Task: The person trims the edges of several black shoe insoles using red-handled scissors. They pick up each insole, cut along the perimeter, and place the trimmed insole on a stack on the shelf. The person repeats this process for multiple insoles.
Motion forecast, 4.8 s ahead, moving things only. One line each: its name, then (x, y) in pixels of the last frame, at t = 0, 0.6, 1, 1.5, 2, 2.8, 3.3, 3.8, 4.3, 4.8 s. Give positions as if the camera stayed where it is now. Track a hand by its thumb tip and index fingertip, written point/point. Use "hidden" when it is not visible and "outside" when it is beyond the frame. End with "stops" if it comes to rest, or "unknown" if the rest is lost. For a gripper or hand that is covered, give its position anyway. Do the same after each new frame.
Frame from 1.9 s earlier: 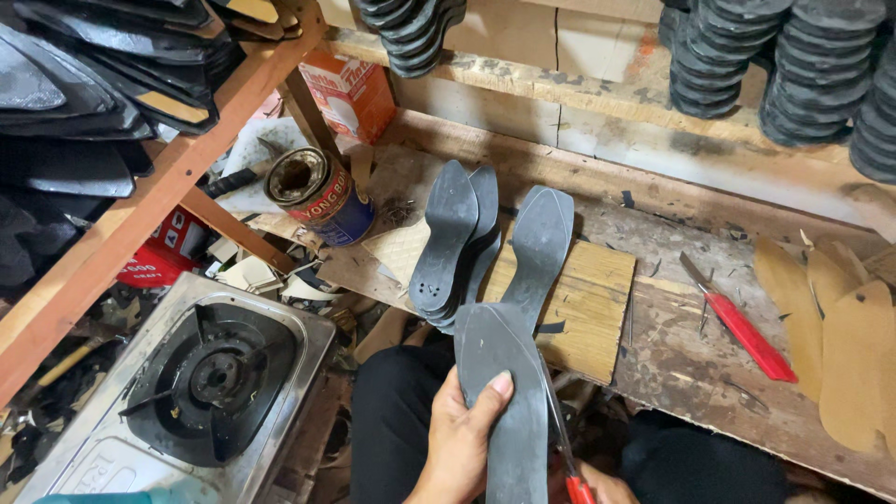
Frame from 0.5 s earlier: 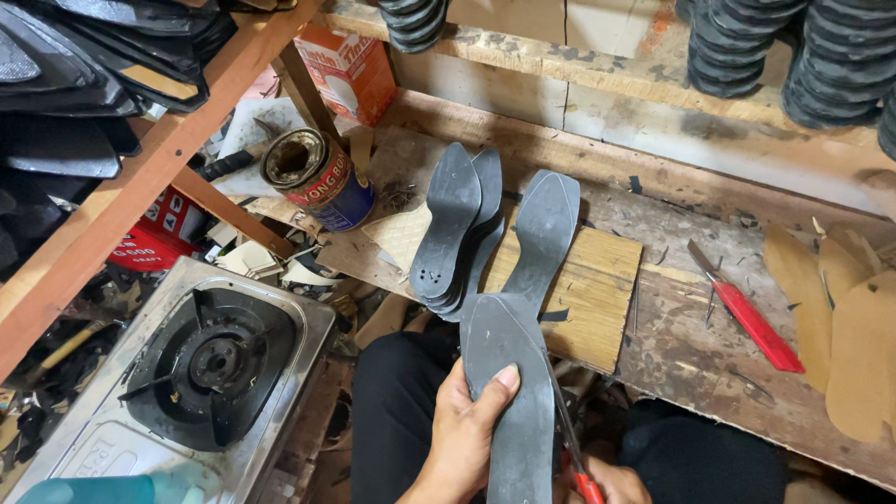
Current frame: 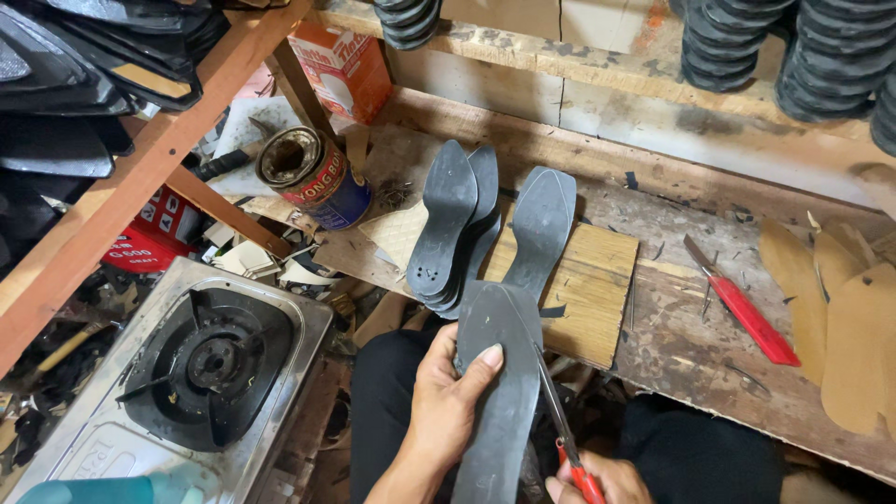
black shoe insole: (501, 406) (511, 432) (509, 436) (512, 443) (510, 450) (513, 460) (516, 476) (514, 481) (502, 482) (478, 494)
red-handled scissors: (568, 444) (560, 443) (561, 448) (563, 452) (559, 451) (561, 454) (561, 448) (564, 453) (574, 458) (600, 494)
left hand: (495, 353)/(493, 340) (498, 363)/(498, 349) (497, 367)/(499, 352) (511, 382)/(515, 362) (511, 395)/(517, 370) (515, 413)/(522, 381) (526, 437)/(534, 409) (526, 442)/(539, 412) (520, 455)/(534, 425) (495, 482)/(513, 464)
right hand: (554, 485)/(569, 482) (556, 480)/(537, 442) (565, 473)/(562, 485) (557, 485)/(555, 485) (558, 488)/(550, 483) (551, 491)/(552, 494) (552, 498)/(556, 501) (556, 502)/(555, 495) outside/(586, 503) outside

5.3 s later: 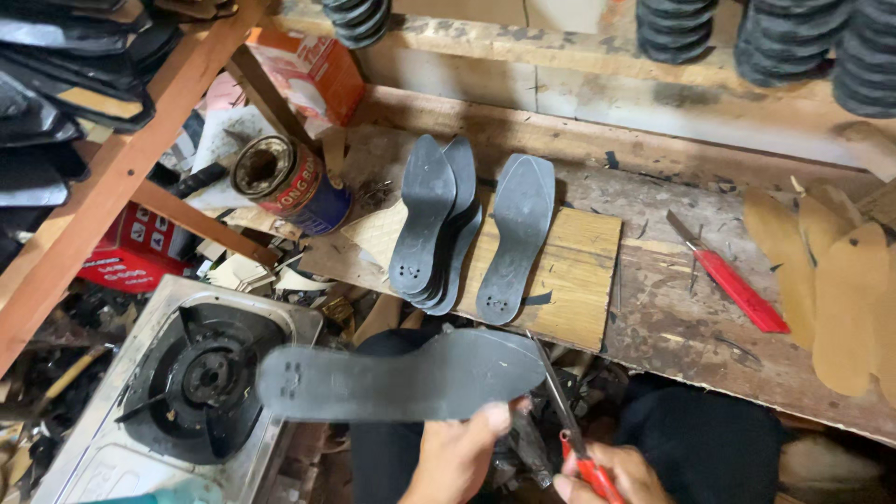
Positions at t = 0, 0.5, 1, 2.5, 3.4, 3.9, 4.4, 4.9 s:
black shoe insole: (403, 382) (396, 380) (395, 374) (422, 365) (443, 382) (449, 387) (458, 391) (460, 391)
red-handled scissors: (574, 438) (557, 434) (568, 446) (566, 449) (566, 456) (570, 459) (566, 454) (568, 450)
left hand: (501, 408)/(503, 366) (493, 382)/(489, 361) (489, 389)/(493, 370) (484, 395)/(481, 368) (498, 418)/(494, 387) (500, 431)/(498, 384) (510, 445)/(514, 402) (506, 451)/(513, 391)
right hand: (567, 485)/(574, 483) (544, 481)/(548, 474) (565, 495)/(573, 483) (564, 488)/(557, 480) (553, 489)/(551, 475) (563, 493)/(561, 492) (556, 483)/(552, 469) (567, 486)/(563, 449)

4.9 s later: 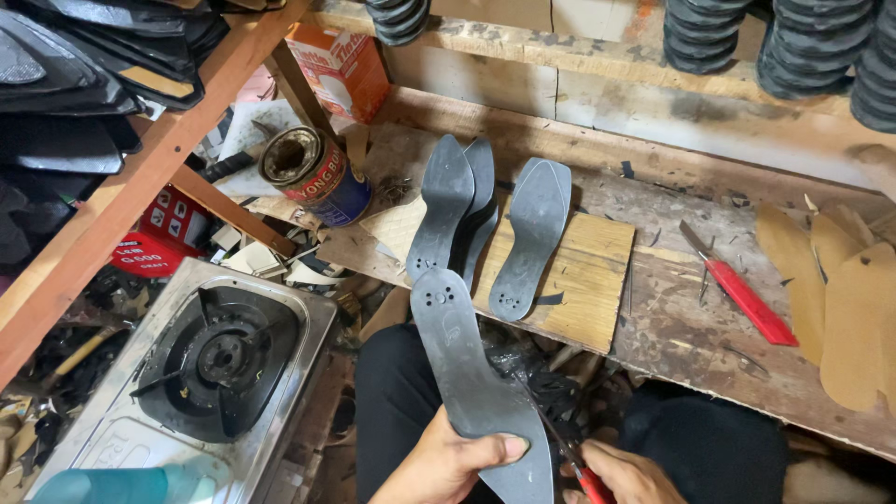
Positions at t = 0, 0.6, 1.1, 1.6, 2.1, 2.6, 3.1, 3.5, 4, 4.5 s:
black shoe insole: (470, 384) (478, 391) (486, 417) (521, 387) (509, 393) (489, 378) (473, 428) (498, 444) (505, 441) (501, 456)
red-handled scissors: (571, 454) (592, 436) (576, 441) (588, 416) (594, 427) (614, 379) (673, 309) stops
red utility knife: (739, 287) (739, 287) (739, 287) (739, 287) (739, 287) (739, 287) (739, 287) (731, 273) (664, 345) (611, 406)
left hand: (515, 443)/(523, 388) (524, 455)/(527, 395) (465, 377)/(488, 321) (533, 419)/(508, 341) (516, 418)/(510, 345) (499, 401)/(487, 342) (448, 364)/(507, 367) (495, 406)/(518, 398) (514, 431)/(530, 416) (530, 437)/(548, 432)
right hand: (569, 488)/(566, 452) (561, 474)/(570, 464) (552, 464)/(560, 451) (591, 460)/(602, 403) (602, 460)/(619, 421) (608, 402)/(646, 398) (664, 339)/(703, 336) (728, 307)/(752, 289) (666, 361)/(655, 320) (618, 436)/(591, 400)

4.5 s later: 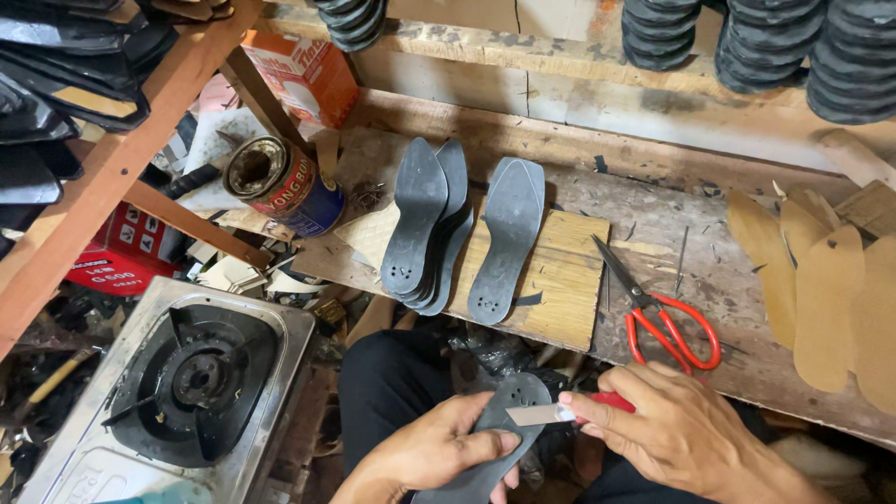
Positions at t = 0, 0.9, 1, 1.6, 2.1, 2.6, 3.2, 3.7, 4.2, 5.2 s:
black shoe insole: (483, 462) (436, 305) (411, 215) (414, 206) (438, 207) (428, 217) stops
black shoe insole: (508, 241) (508, 241) (508, 241) (508, 241) (508, 241) (516, 222) (504, 324) (491, 351) (486, 366) (494, 407)
red-handled scissors: (645, 302) (645, 302) (645, 302) (645, 302) (645, 302) (645, 302) (645, 302) (645, 302) (645, 302) (565, 437)
red utility knife: (588, 406) (681, 277) (689, 279) (693, 280) (692, 281) (696, 282) (695, 284) (696, 282) (709, 278) (728, 293)
left hand: (512, 440)/(530, 434) (383, 294)/(362, 264) (356, 261)/(332, 232) (428, 242)/(405, 233) (437, 266)/(423, 232) (526, 286)/(518, 258) (480, 331)/(509, 311) (447, 354)/(494, 340) (495, 384)/(483, 352) (474, 369)/(472, 349)
right hand: (599, 433)/(571, 399) (681, 293)/(687, 270) (683, 289)/(690, 265) (683, 290)/(691, 263) (682, 291)/(693, 266) (681, 292)/(693, 265) (682, 291)/(695, 266) (684, 291)/(695, 265) (680, 314)/(691, 288) (544, 454)/(536, 455)

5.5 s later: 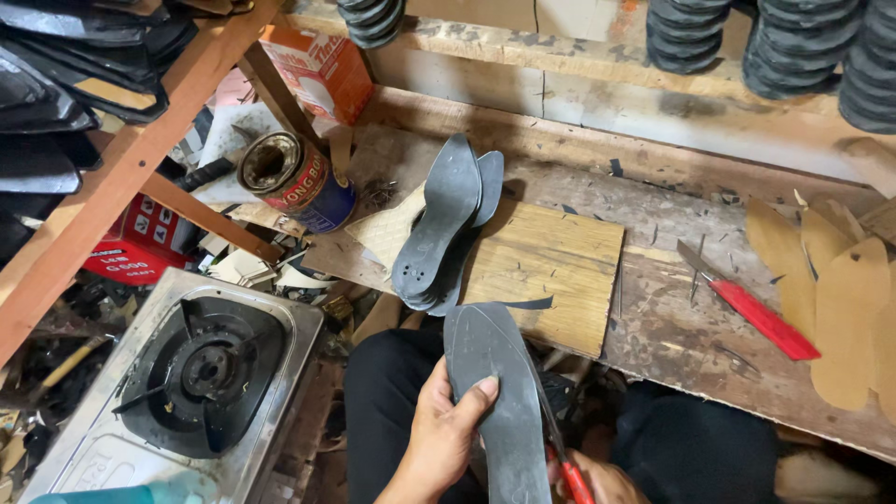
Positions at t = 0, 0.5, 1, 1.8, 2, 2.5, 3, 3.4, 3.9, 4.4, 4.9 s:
black shoe insole: (508, 417) (510, 418) (506, 417) (499, 415) (498, 416) (497, 420) (494, 423) (502, 428) (501, 439) (502, 450) (505, 454)
left hand: (490, 380)/(490, 352) (494, 384)/(491, 353) (492, 387)/(491, 356) (477, 355)/(475, 343) (475, 356)/(473, 344) (475, 362)/(474, 350) (474, 364)/(473, 352) (488, 376)/(486, 358) (489, 384)/(491, 361) (497, 400)/(499, 377) (504, 413)/(510, 381)
right hand: (545, 459)/(533, 457) (552, 470)/(540, 455) (559, 480)/(546, 456) (557, 487)/(548, 472) (552, 486)/(549, 470) (555, 494)/(548, 477) (562, 490)/(558, 487) (547, 477)/(545, 469) (550, 495)/(562, 495) (553, 500)/(568, 496) (551, 461)/(545, 472)

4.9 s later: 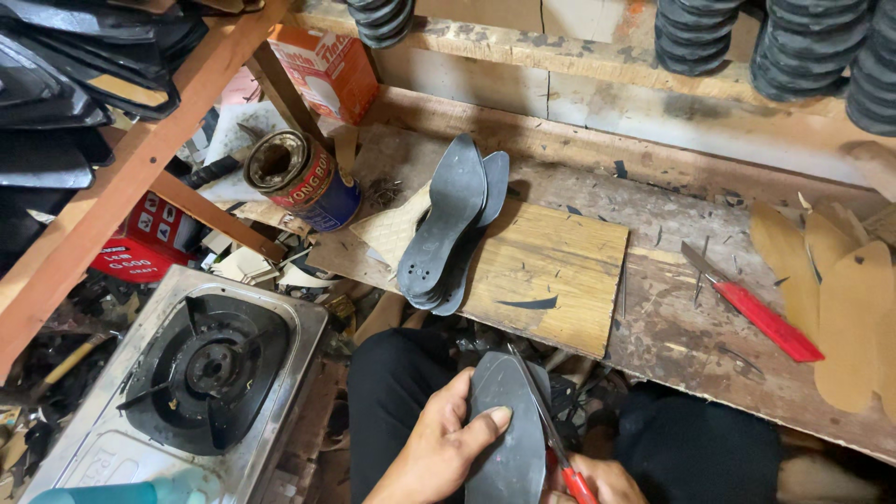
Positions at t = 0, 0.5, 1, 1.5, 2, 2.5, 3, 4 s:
black shoe insole: (508, 454) (510, 461) (508, 466) (504, 475) (485, 487) (426, 461) (405, 362) (419, 354)
red-handled scissors: (561, 451) (561, 447) (561, 450) (565, 453) (597, 482) (601, 461) (553, 438) (570, 457)
left hand: (508, 413)/(513, 381) (512, 428)/(523, 388) (513, 440)/(527, 408) (519, 452)/(535, 427) (500, 476)/(518, 456) (476, 423)/(502, 386) (499, 381)/(493, 366) (503, 396)/(502, 379)
right hand: (554, 463)/(547, 473) (542, 485)/(550, 482) (546, 494)/(556, 488) (559, 501)/(560, 488) (608, 503)/outside (611, 496)/outside (535, 480)/(538, 472) (558, 499)/(570, 489)

